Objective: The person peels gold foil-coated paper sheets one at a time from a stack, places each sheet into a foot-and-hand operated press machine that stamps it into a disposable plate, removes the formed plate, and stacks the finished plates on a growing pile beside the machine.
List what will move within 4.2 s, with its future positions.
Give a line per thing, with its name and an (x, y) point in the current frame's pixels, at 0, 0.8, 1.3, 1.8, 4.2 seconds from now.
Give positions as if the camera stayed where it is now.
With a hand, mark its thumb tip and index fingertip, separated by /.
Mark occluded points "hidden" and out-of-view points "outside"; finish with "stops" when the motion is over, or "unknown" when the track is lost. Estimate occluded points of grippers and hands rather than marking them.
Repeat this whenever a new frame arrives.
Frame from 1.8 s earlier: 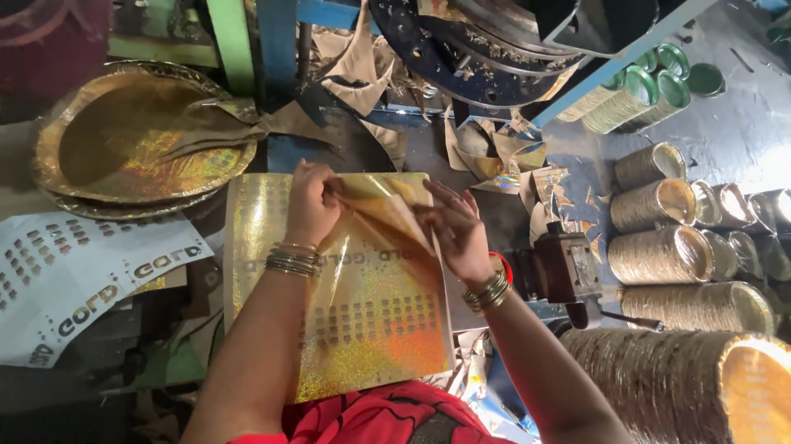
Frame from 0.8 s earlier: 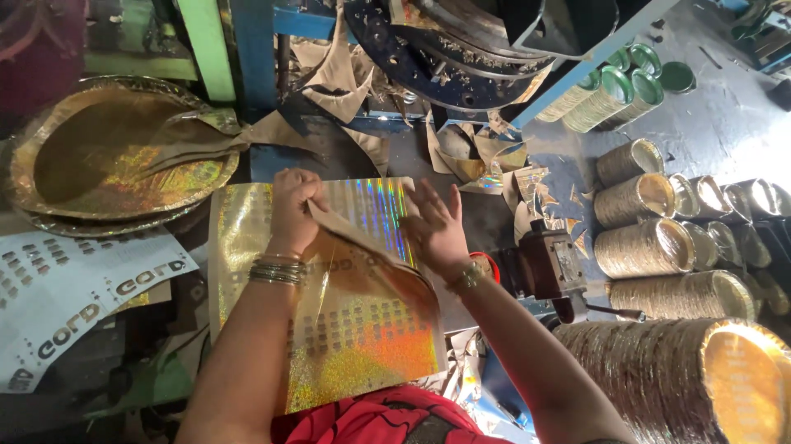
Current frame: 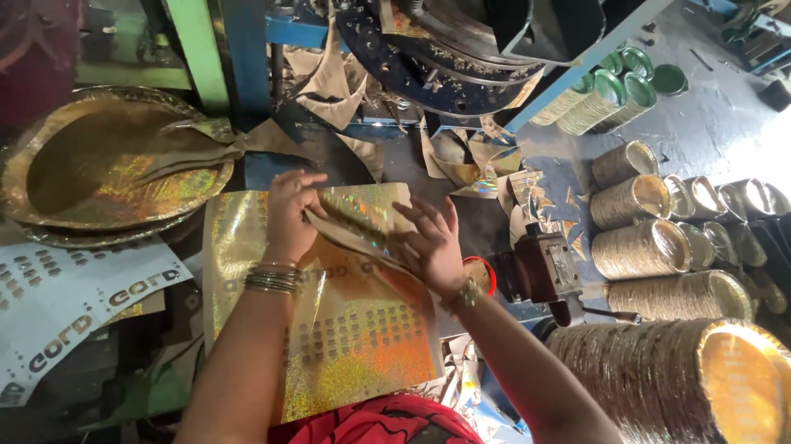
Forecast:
gold foil paper sheets (first bunch): (356, 302) (358, 278) (371, 273) (373, 261) hidden
black press control lever: (614, 314) (610, 314) (617, 316) (612, 281) hidden
left hand: (321, 204)/(319, 208) (327, 200)/(332, 175) (334, 201)/(346, 175) (339, 196)/(353, 166) unknown
right hand: (398, 245)/(394, 235) (637, 311)/(630, 297) (623, 325)/(624, 311) (589, 224)/(586, 227) (473, 99)/(486, 64)

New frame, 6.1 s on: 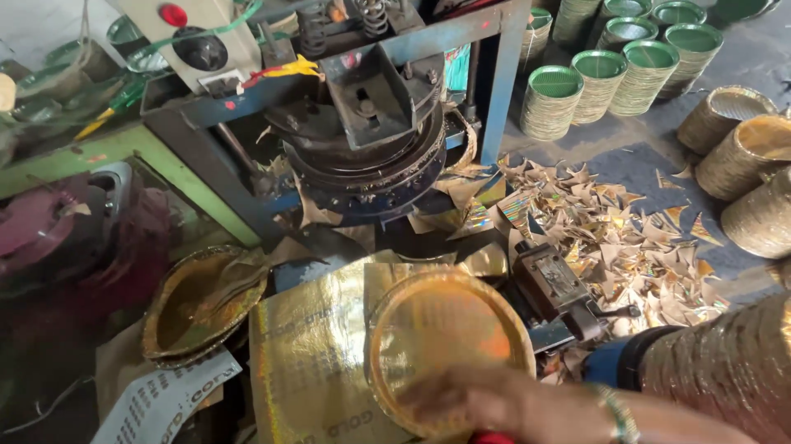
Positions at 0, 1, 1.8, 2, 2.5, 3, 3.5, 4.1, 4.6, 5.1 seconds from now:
gold foil paper sheets (first bunch): (340, 358) (394, 333) (379, 159) (380, 158) (362, 148) (362, 148) hidden hidden hidden hidden
round gold paper plate: (450, 349) (447, 338) (447, 338) (447, 338) (447, 338) (448, 345) (465, 334) (550, 338) (572, 392) (682, 378)
black press control lever: (618, 313) (618, 313) (604, 321) (604, 333) (607, 326) (604, 324) hidden hidden hidden hidden
gold paper corner offcut: hidden hidden hidden hidden hidden hidden hidden (725, 284) outside hidden
left hand: (163, 410)/(157, 381) (315, 398)/(321, 399) (294, 158)/(288, 161) (292, 154)/(289, 158) (311, 230)/(302, 222) (382, 333)/(359, 321) (428, 348)/(430, 306) (468, 358)/(506, 323) (493, 334)/(507, 313) (720, 364)/(763, 347)
right hand: outside/(419, 396) (490, 302)/(480, 293) (608, 307)/(599, 298) (623, 329)/(618, 323) (631, 336)/(627, 331) (631, 330)/(626, 320) (488, 319)/(506, 229) (739, 296)/(732, 299) outside (761, 422)/outside

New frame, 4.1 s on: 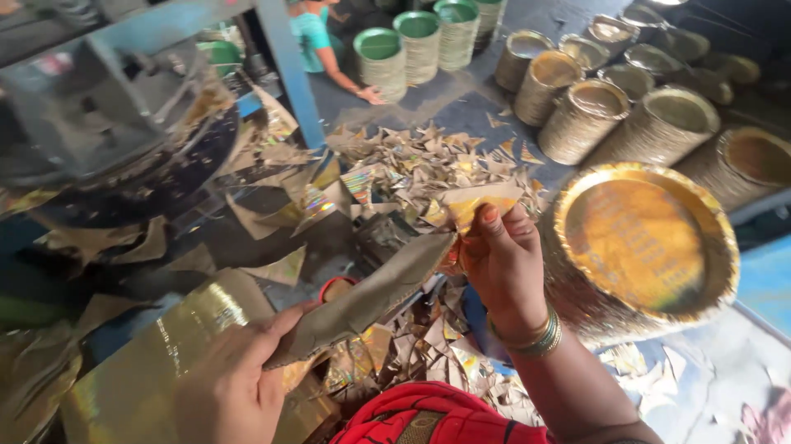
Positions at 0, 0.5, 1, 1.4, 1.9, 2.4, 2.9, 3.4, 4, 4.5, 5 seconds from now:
round gold paper plate: (365, 300) (397, 341) (482, 294) (576, 172) (607, 242) (607, 233) (612, 246) (612, 242) (614, 237) stops
gold paper corner offcut: (480, 203) (588, 227) hidden hidden hidden hidden hidden hidden hidden hidden hidden
brown paper trim strip: hidden hidden hidden hidden (557, 339) (549, 302) (551, 338) hidden hidden hidden hidden
left hand: (269, 354)/(295, 305) (288, 319)/(300, 292) (450, 280)/(471, 254) (457, 294)/(447, 278) (548, 255)/(524, 245) (545, 273)/(528, 256) (549, 386)/(548, 375) (575, 318)/(540, 303) (546, 308)/(519, 304) (550, 298)/(533, 306) (561, 305)/(544, 314)
right hand: (490, 210)/(486, 215) (605, 227)/(599, 222) (511, 313)/(538, 247) (673, 224)/(673, 204) (697, 291)/(727, 271) (577, 284)/(573, 263) (562, 267)/(562, 246) (560, 266)/(560, 242) stops

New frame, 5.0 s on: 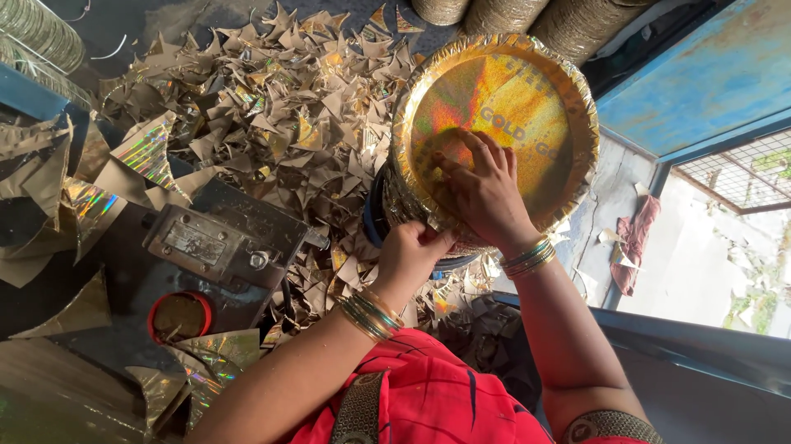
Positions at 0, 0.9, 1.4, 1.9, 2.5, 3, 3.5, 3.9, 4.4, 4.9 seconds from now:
round gold paper plate: (494, 136) (499, 139) (522, 124) (463, 157) stops
gold foil paper sheets (second bunch): (68, 395) (68, 395) (68, 395) outside outside outside outside outside outside outside
left hand: (455, 234)/(442, 247) (409, 298)/(405, 294) (173, 419)/(178, 396) outside (3, 428)/outside outside outside outside outside outside
right hand: (440, 187)/(436, 158) (452, 190)/(446, 159) (487, 90)/(490, 27) (232, 397)/(204, 374) (247, 350)/(239, 334) (78, 408)/(55, 377) (72, 423)/(41, 421) (55, 428)/(34, 424) (69, 404)/(37, 405) (65, 397)/(43, 382)

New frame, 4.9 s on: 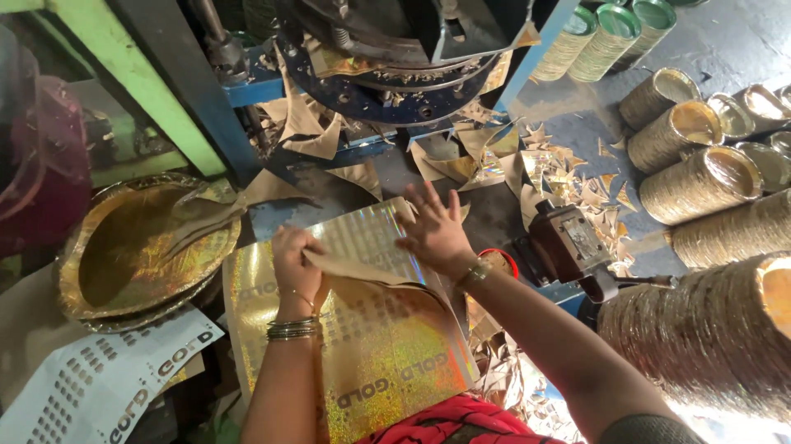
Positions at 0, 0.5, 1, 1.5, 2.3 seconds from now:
black press control lever: (645, 281) (645, 281) (645, 281) (623, 275) (604, 251)
gold foil paper sheets (second bunch): (377, 327) (385, 318) (386, 312) (382, 276) (380, 285)
left hand: (307, 245)/(313, 241) (322, 241)/(321, 246) (318, 241)/(324, 232) (319, 230)/(318, 218) (319, 238)/(320, 223)
right hand: (399, 240)/(395, 220) (400, 250)/(396, 232) (641, 260)/(641, 247) (663, 281)/(662, 261) (598, 202)/(593, 194)

